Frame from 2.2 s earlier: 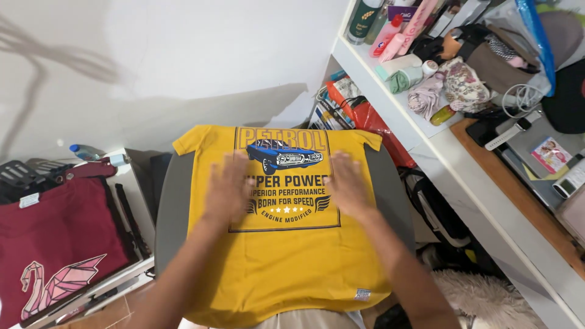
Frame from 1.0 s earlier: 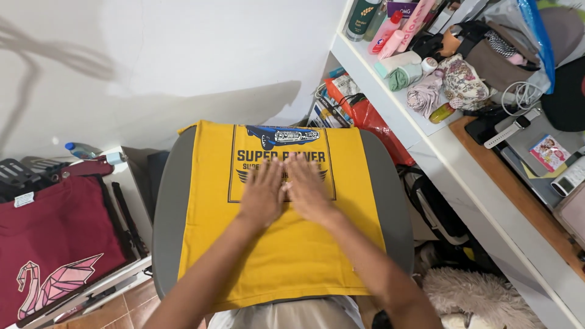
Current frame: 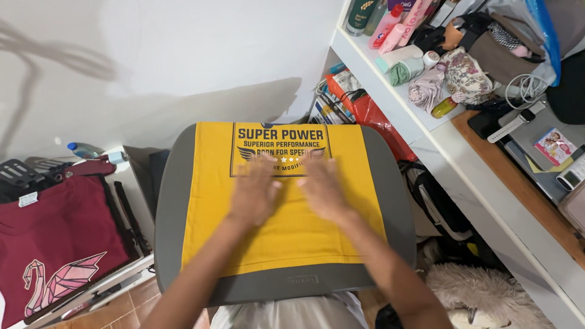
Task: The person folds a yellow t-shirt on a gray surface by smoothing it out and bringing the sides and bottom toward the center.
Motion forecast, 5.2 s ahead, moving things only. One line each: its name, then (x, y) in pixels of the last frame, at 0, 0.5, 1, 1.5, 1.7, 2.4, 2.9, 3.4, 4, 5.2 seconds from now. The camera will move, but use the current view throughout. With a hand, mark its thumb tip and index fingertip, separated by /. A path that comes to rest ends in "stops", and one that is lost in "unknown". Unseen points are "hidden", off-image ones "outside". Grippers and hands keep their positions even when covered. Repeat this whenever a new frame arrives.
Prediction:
yellow printed t-shirt: (283, 187) (284, 188) (284, 178) (285, 176) (284, 176) (286, 174) (284, 183) (286, 197) (287, 200) (285, 210)
left hand: (276, 186)/(268, 159) (239, 206)/(226, 179) (267, 189)/(258, 161) (244, 197)/(233, 172) (229, 198)/(214, 174) (265, 201)/(257, 173) (231, 217)/(213, 189) (271, 217)/(260, 188) (242, 197)/(225, 171) (196, 151)/(193, 152)
right hand: (301, 182)/(305, 162) (334, 202)/(343, 176) (317, 184)/(322, 159) (326, 195)/(332, 169) (345, 198)/(354, 173) (308, 201)/(311, 174) (345, 214)/(354, 187) (319, 211)/(324, 184) (338, 200)/(348, 173) (364, 151)/(366, 149)

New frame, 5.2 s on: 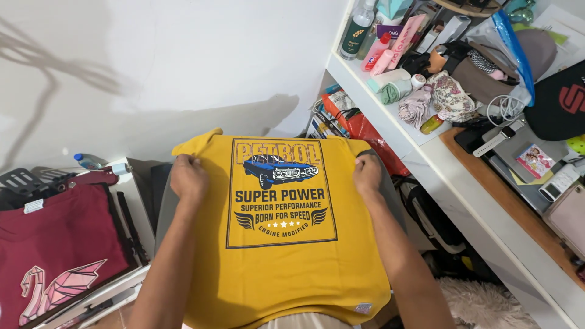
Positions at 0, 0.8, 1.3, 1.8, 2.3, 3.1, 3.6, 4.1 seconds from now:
yellow printed t-shirt: (282, 219) (284, 221) (284, 226) (283, 216) (281, 222) (280, 211) (283, 204) (281, 205)
left hand: (197, 161)/(194, 163) (192, 167)/(200, 163) (182, 184)/(190, 179) (185, 142)/(189, 142) (200, 195)/(186, 172) (189, 146)/(187, 145) (205, 144)/(194, 146) (201, 190)/(191, 188)
right hand: (358, 162)/(360, 160) (374, 172)/(365, 167) (388, 186)/(379, 178) (374, 143)/(369, 141) (356, 192)/(362, 173) (368, 154)/(369, 153) (353, 149)/(358, 148) (357, 186)/(364, 184)

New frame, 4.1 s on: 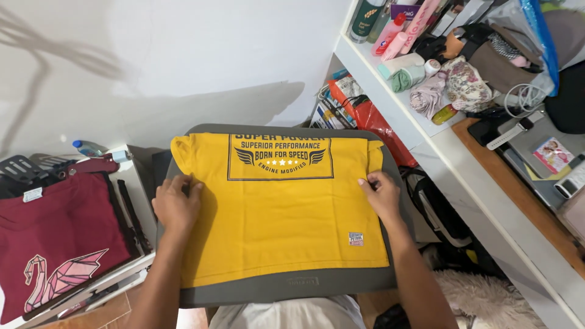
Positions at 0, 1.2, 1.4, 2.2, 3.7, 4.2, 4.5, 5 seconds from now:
yellow printed t-shirt: (282, 201) (279, 184) (277, 183) (279, 174) (275, 159) (275, 159) (275, 156) (276, 152)
left hand: (199, 184)/(190, 181) (199, 148)/(196, 142) (243, 179)/(241, 166) (204, 179)/(187, 173) (270, 188)/(275, 177) (260, 183)/(268, 173) (231, 182)/(242, 171) (200, 179)/(198, 172)
right hand: (362, 182)/(369, 180) (362, 153)/(365, 144) (327, 176)/(329, 168) (357, 182)/(368, 177) (286, 188)/(285, 176) (297, 177)/(293, 173) (322, 174)/(319, 171) (357, 171)/(360, 168)

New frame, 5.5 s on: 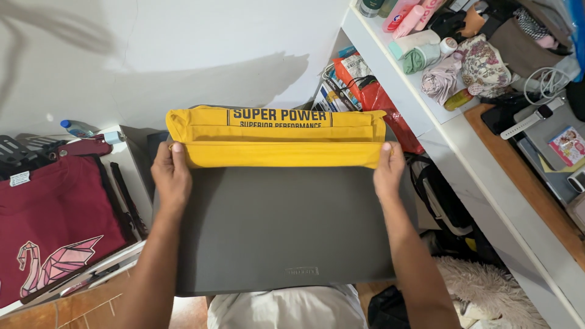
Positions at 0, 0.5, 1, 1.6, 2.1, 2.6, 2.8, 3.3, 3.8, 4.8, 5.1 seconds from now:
yellow printed t-shirt: (278, 139) (279, 145) (280, 158) (281, 159) (281, 159) (281, 169) (279, 164) (283, 152) (282, 170) (281, 155) (281, 156)
left hand: (177, 144)/(184, 153) (165, 148)/(168, 157) (186, 189)/(176, 188) (203, 205)/(205, 199) (212, 196)/(211, 189) (212, 204)/(213, 196) (204, 166)/(204, 159) (216, 173)/(224, 170) (219, 212)/(224, 206) (217, 151)/(207, 144) (202, 151)/(187, 147)
right hand: (385, 145)/(378, 148) (398, 149)/(391, 157) (381, 183)/(381, 185) (368, 196)/(369, 193) (364, 184)/(366, 177) (365, 192)/(365, 192) (362, 169)/(361, 167) (358, 172)/(354, 170) (367, 202)/(364, 199) (358, 153)/(360, 151) (359, 151)/(372, 148)

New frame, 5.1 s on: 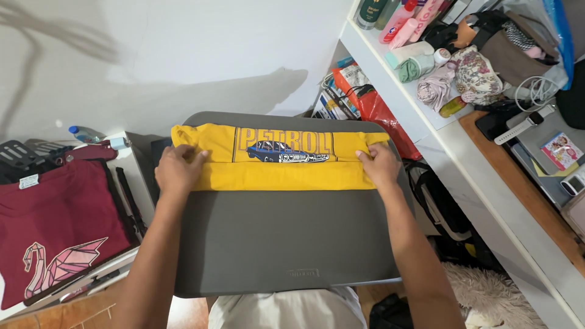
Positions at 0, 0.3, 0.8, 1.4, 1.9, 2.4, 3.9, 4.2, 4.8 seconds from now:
yellow printed t-shirt: (282, 159) (283, 158) (283, 158) (288, 120) (285, 149) (285, 142) (284, 110) (285, 109) (287, 117)
left hand: (205, 154)/(191, 150) (205, 146)/(194, 143) (205, 141)/(202, 148) (184, 127)/(179, 140) (195, 168)/(196, 172) (213, 150)/(215, 155) (209, 101)/(212, 107) (207, 100)/(211, 106) (205, 101)/(208, 110)
right hand: (358, 153)/(370, 150) (360, 152)/(366, 145) (366, 146)/(363, 144) (385, 133)/(382, 135) (370, 169)/(369, 174) (361, 156)/(361, 156) (364, 112)/(367, 119) (367, 110)/(366, 115) (368, 115)/(372, 122)

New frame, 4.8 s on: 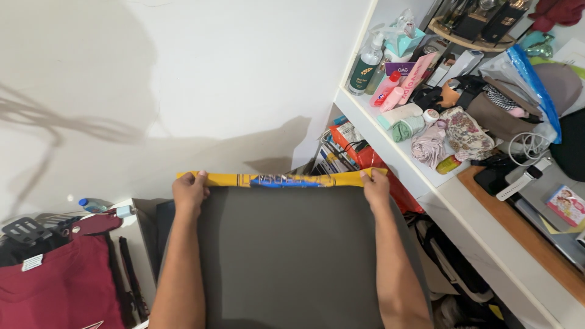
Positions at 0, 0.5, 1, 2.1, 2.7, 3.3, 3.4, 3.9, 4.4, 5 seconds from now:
yellow printed t-shirt: (283, 181) (287, 191) (289, 215) (288, 239) (287, 240) (287, 245) (286, 246) (281, 244) stops
left hand: (204, 172)/(206, 180) (200, 193)/(184, 193) (198, 243)/(179, 238) (196, 300)/(176, 283) (230, 240)/(222, 224) (171, 269)/(167, 246) (161, 280)/(152, 251) (224, 240)/(218, 219) (217, 234)/(213, 220) (210, 221)/(200, 213)
right hand: (363, 173)/(368, 180) (368, 199)/(371, 201) (376, 235)/(388, 225) (389, 271)/(407, 248) (274, 265)/(269, 251) (242, 274)/(236, 261) (243, 273)/(236, 259) (241, 271)/(235, 255) (238, 228)/(235, 207) (229, 239)/(223, 217)

